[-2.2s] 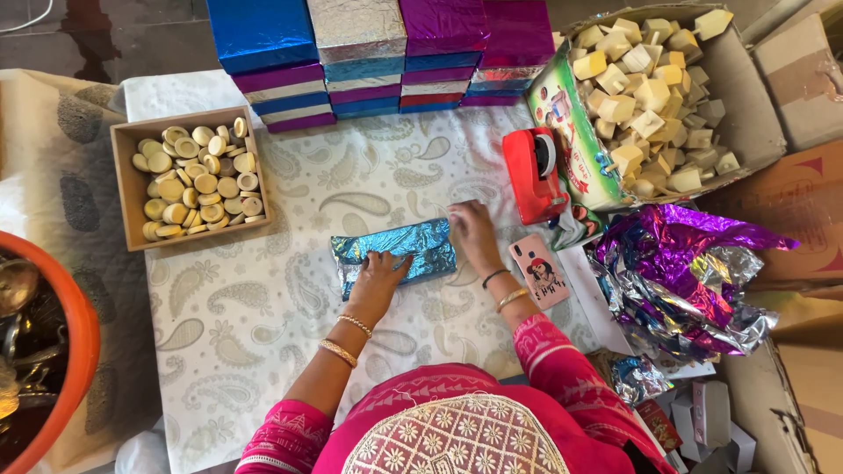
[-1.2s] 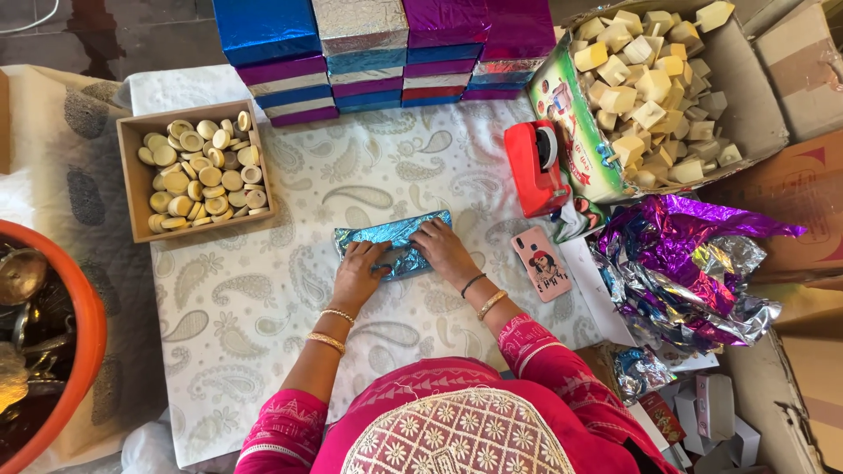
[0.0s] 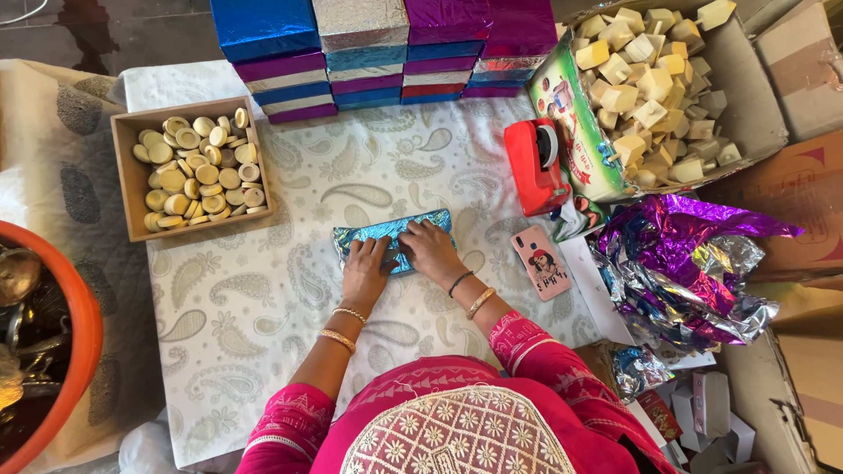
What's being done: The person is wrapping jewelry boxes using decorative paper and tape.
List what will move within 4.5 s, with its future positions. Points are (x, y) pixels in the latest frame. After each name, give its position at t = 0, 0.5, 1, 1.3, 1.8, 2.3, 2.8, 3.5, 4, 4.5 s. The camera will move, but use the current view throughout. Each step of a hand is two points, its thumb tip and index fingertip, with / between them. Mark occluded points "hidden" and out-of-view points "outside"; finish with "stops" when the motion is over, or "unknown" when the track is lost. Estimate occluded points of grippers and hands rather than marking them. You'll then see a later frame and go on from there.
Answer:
left hand: (398, 264)/(389, 242) (397, 263)/(393, 245) (397, 262)/(392, 248) (397, 263)/(392, 247) (396, 264)/(392, 247) (395, 263)/(391, 240) (394, 265)/(386, 240) (387, 275)/(380, 239) (380, 270)/(377, 242) (382, 270)/(378, 244)
right hand: (407, 250)/(403, 242) (404, 237)/(405, 233) (403, 251)/(403, 243) (400, 250)/(404, 240) (412, 219)/(412, 217) (436, 248)/(427, 235) (414, 254)/(401, 242) (513, 235)/(514, 223) (561, 182)/(563, 175) (552, 179)/(555, 177)

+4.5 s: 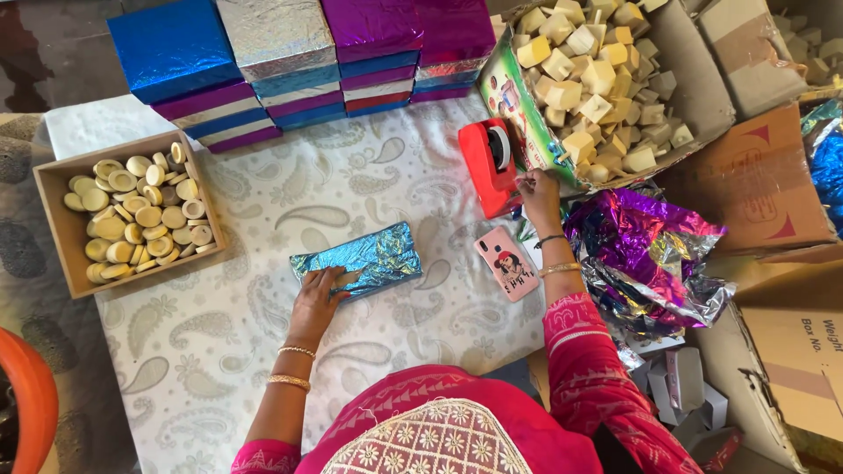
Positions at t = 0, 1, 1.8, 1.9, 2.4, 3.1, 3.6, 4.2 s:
small box in light blue foil: (357, 262) (361, 268) (361, 270) (360, 270) (362, 269) (363, 266) (374, 263) (375, 247)
left hand: (349, 294)/(342, 269) (355, 296)/(351, 272) (350, 298)/(348, 271) (351, 298)/(348, 271) (353, 298)/(349, 271) (353, 260)/(349, 245) (363, 276)/(347, 250) (368, 264)/(342, 237)
right hand: (517, 180)/(520, 178) (459, 241)/(461, 238) (363, 269)/(368, 262) (362, 270)/(368, 257) (373, 274)/(379, 259) (413, 278)/(415, 282) (398, 259)/(401, 254) (389, 253)/(389, 221)

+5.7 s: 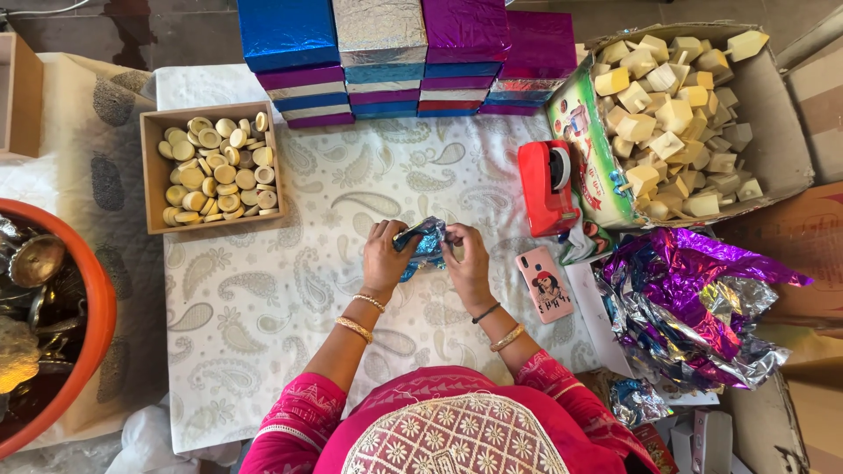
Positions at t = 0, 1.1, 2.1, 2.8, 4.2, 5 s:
left hand: (418, 237)/(406, 231) (398, 248)/(391, 246) (412, 269)/(418, 245) (423, 274)/(427, 241) (423, 274)/(428, 239) (404, 232)/(400, 213)
right hand: (443, 243)/(450, 227) (425, 258)/(409, 239) (439, 242)/(430, 229) (436, 230)/(433, 220) (443, 227)/(444, 219) (433, 228)/(430, 208)

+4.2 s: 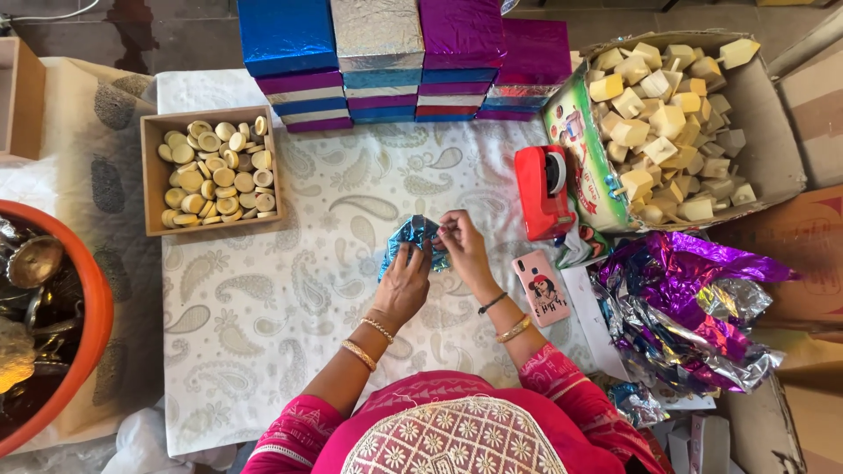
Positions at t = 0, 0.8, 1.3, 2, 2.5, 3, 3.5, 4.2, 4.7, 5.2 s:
left hand: (421, 276)/(427, 241) (402, 235)/(399, 215) (400, 235)/(403, 229) (411, 243)/(407, 232) (409, 251)/(412, 246) (408, 266)/(412, 243) (401, 268)/(418, 240) (389, 272)/(411, 249) stops
right hand: (441, 229)/(442, 221) (431, 230)/(428, 211) (431, 232)/(427, 228) (422, 242)/(422, 226) (427, 255)/(425, 243) (430, 259)/(423, 242) (430, 260)/(426, 244) (569, 212)/(574, 205) (561, 209)/(565, 209) (566, 223)/(570, 218)

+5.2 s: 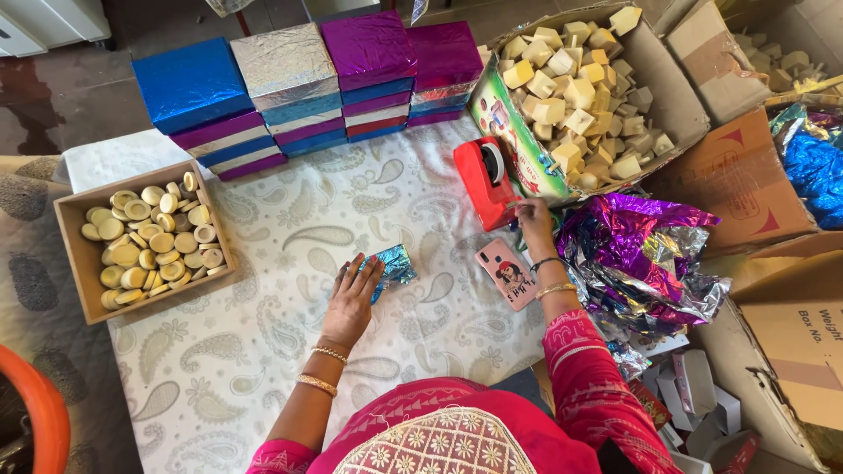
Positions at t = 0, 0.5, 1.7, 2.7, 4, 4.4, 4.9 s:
small box in light blue foil: (389, 267) (392, 268) (382, 266) (388, 263) (384, 247) (380, 246) (376, 245)
left hand: (365, 288)/(380, 263) (368, 289)/(382, 263) (365, 288)/(379, 265) (389, 282)/(382, 248) (371, 264)/(353, 229) (368, 249)/(358, 240) (382, 279)/(376, 272)
right hand: (518, 207)/(521, 201) (514, 211)/(517, 212) (386, 259)/(391, 243) (436, 281)/(441, 268) (397, 254)/(385, 227) (395, 247)/(386, 231) (381, 241)/(386, 225)

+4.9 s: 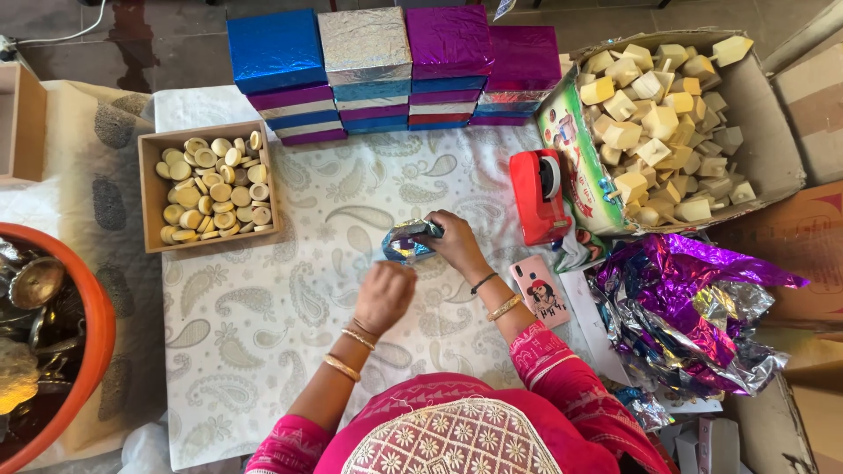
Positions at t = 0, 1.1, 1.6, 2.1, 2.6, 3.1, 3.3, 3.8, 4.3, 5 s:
left hand: (410, 276)/(405, 268) (418, 274)/(425, 245) (420, 274)/(424, 248) (420, 273)/(424, 254) (397, 255)/(412, 235) (392, 242)/(397, 233) (397, 241)/(398, 234) (400, 234)/(397, 228) (390, 242)/(378, 227) (395, 261)/(396, 252)
right hand: (416, 239)/(424, 223) (438, 230)/(433, 217) (439, 238)/(440, 220) (433, 256)/(426, 241) (430, 256)/(422, 242) (429, 255)/(419, 240) (430, 260)/(412, 243) (428, 262)/(399, 248) (424, 260)/(399, 246) (425, 254)/(411, 243)

